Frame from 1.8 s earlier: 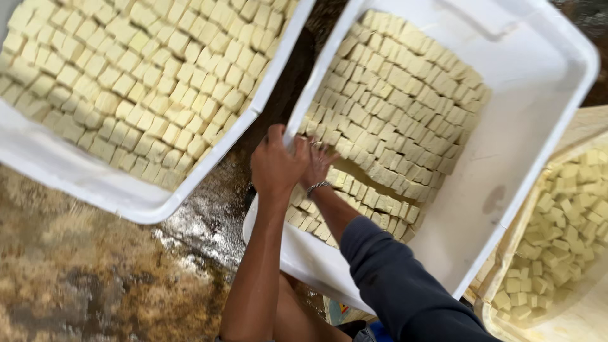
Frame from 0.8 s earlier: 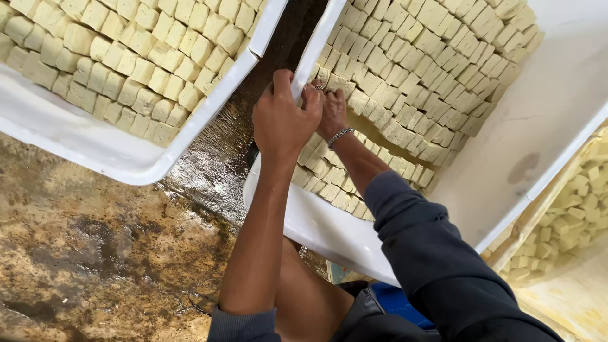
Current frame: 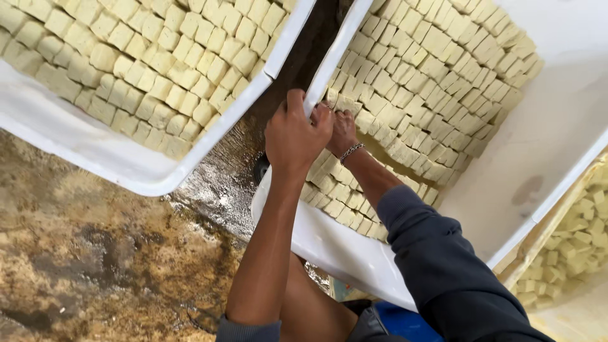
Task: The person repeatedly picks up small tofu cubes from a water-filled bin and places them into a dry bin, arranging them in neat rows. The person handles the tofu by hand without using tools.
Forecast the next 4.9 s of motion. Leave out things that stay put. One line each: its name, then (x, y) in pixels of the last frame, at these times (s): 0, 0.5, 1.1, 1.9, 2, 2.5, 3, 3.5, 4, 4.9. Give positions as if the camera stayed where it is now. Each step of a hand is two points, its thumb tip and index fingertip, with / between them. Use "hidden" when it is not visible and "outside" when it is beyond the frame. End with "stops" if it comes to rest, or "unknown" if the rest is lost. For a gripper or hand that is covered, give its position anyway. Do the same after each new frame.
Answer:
small stack of tofu cubes: hidden hidden (396, 177) (391, 170) (382, 162) hidden hidden hidden hidden hidden
left hand: (323, 101)/(301, 90) (320, 100)/(301, 91) (380, 148)/(396, 140) (367, 158)/(383, 147) (364, 145)/(355, 135) (230, 96)/(240, 85) (260, 99)/(265, 87) (279, 104)/(284, 93) (360, 143)/(362, 128) (420, 213)/(416, 197)
right hand: (312, 123)/(311, 107) (323, 111)/(326, 95) (387, 197)/(422, 179) (378, 192)/(398, 173) (368, 176)/(385, 154) (297, 137)/(303, 115) (277, 121)/(289, 107) (291, 118)/(302, 113) (342, 139)/(339, 130) (450, 200)/(447, 194)

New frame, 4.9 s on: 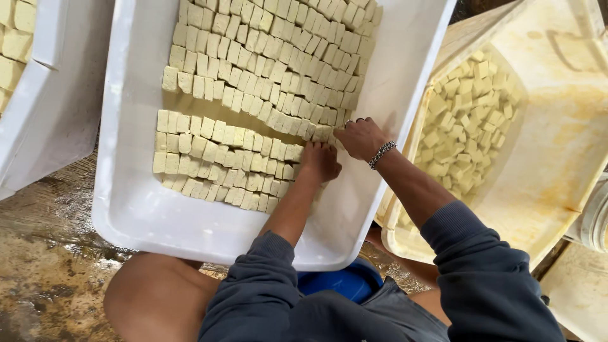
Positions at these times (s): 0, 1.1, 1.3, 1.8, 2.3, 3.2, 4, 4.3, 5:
left hand: (334, 163)/(327, 149) (332, 172)/(328, 158) (318, 154)/(313, 156) (301, 134)/(299, 136) (299, 142)/(293, 143) (282, 131)/(280, 130) (261, 148)/(260, 138) (370, 106)/(351, 79) (395, 87)/(381, 93)
right hand: (348, 140)/(345, 136) (334, 135)/(333, 131) (327, 142)/(324, 142) (313, 148)/(307, 130) (315, 147)/(303, 136) (303, 142)/(298, 132) (278, 151)/(281, 129) (397, 143)/(401, 130) (381, 145)/(388, 141)

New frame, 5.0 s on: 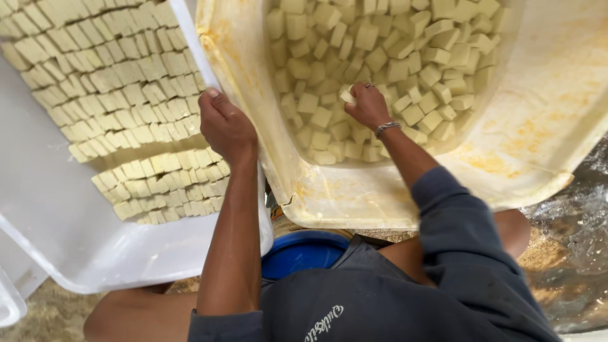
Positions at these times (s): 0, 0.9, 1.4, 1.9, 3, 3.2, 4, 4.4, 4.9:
small stack of tofu cubes: (349, 95) (319, 123) (317, 151) (364, 109) (399, 147) (398, 148) (391, 173) (376, 153) (275, 213)
left hand: (211, 91)/(222, 96) (207, 99)/(218, 107) (208, 98)/(217, 106) (214, 97)/(223, 105) (220, 102)/(232, 113) (219, 102)/(232, 112) (225, 106)/(228, 111) (198, 102)/(216, 99) (234, 226)/(246, 197)
right hand: (349, 104)/(355, 94) (321, 134)/(323, 115) (317, 162)/(321, 144) (360, 127)/(364, 106) (400, 162)/(402, 138) (403, 161)/(402, 139) (389, 192)/(391, 161) (371, 173)/(374, 128) (275, 226)/(285, 195)

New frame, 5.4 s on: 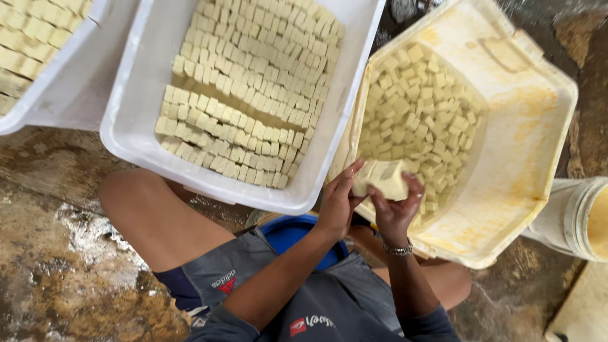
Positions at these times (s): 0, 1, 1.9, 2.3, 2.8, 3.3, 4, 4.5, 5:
small stack of tofu cubes: (382, 179) (303, 127) (300, 141) hidden hidden hidden hidden hidden hidden
left hand: (348, 173)/(360, 162) (310, 167)/(309, 158) (309, 174)/(310, 157) (313, 171)/(313, 160) (291, 154)/(286, 141) (335, 111)/(322, 104) (342, 102)/(337, 118) (347, 101)/(342, 115) (347, 99)/(340, 114)
right hand: (369, 187)/(403, 175) (309, 135)/(297, 114) (305, 145)/(298, 138) (303, 147)/(298, 144) (300, 153)/(300, 153) (391, 172)/(392, 163) (409, 198)/(424, 196) (384, 212)/(383, 205) (384, 197)/(390, 186)

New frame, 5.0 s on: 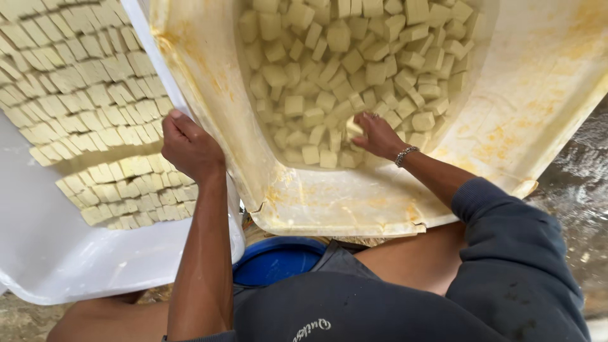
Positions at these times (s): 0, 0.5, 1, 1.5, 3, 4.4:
small stack of tofu cubes: (353, 128) (321, 100) (288, 104) (290, 119) (147, 158) (149, 153)
left hand: (173, 111)/(191, 126) (173, 111)/(190, 120) (173, 109)/(185, 113) (184, 111)/(192, 109) (159, 183)/(155, 180) (155, 163)/(154, 163)
right hand: (355, 140)/(357, 121) (324, 112)/(323, 91) (295, 119)/(286, 99) (300, 133)/(285, 119) (165, 162)/(136, 158) (167, 163)/(162, 156)

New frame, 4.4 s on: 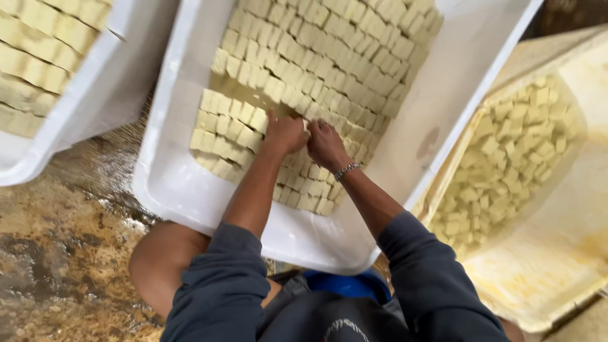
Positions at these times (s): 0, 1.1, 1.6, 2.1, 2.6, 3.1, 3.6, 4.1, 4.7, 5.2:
small stack of tofu cubes: (305, 127) (322, 111) stops
small stack of tofu cubes: hidden hidden (477, 126) (472, 96) (491, 92) (480, 103) (453, 103) (446, 104) (508, 152) (431, 239)
left hand: (308, 140)/(298, 136) (437, 126)/(423, 125) (445, 127)/(431, 133) (442, 127)/(426, 130) (446, 120)/(429, 121) (440, 123)/(425, 125) (438, 126)/(423, 125) (439, 129)/(428, 126) (440, 138)/(431, 130) (421, 205)/(420, 194)
right hand: (312, 146)/(310, 137) (460, 136)/(476, 131) (468, 126)/(476, 129) (456, 109)/(460, 98) (478, 97)/(486, 87) (477, 110)/(482, 92) (441, 105)/(470, 95) (428, 102)/(462, 108) (488, 161)/(535, 149) (423, 254)/(459, 248)

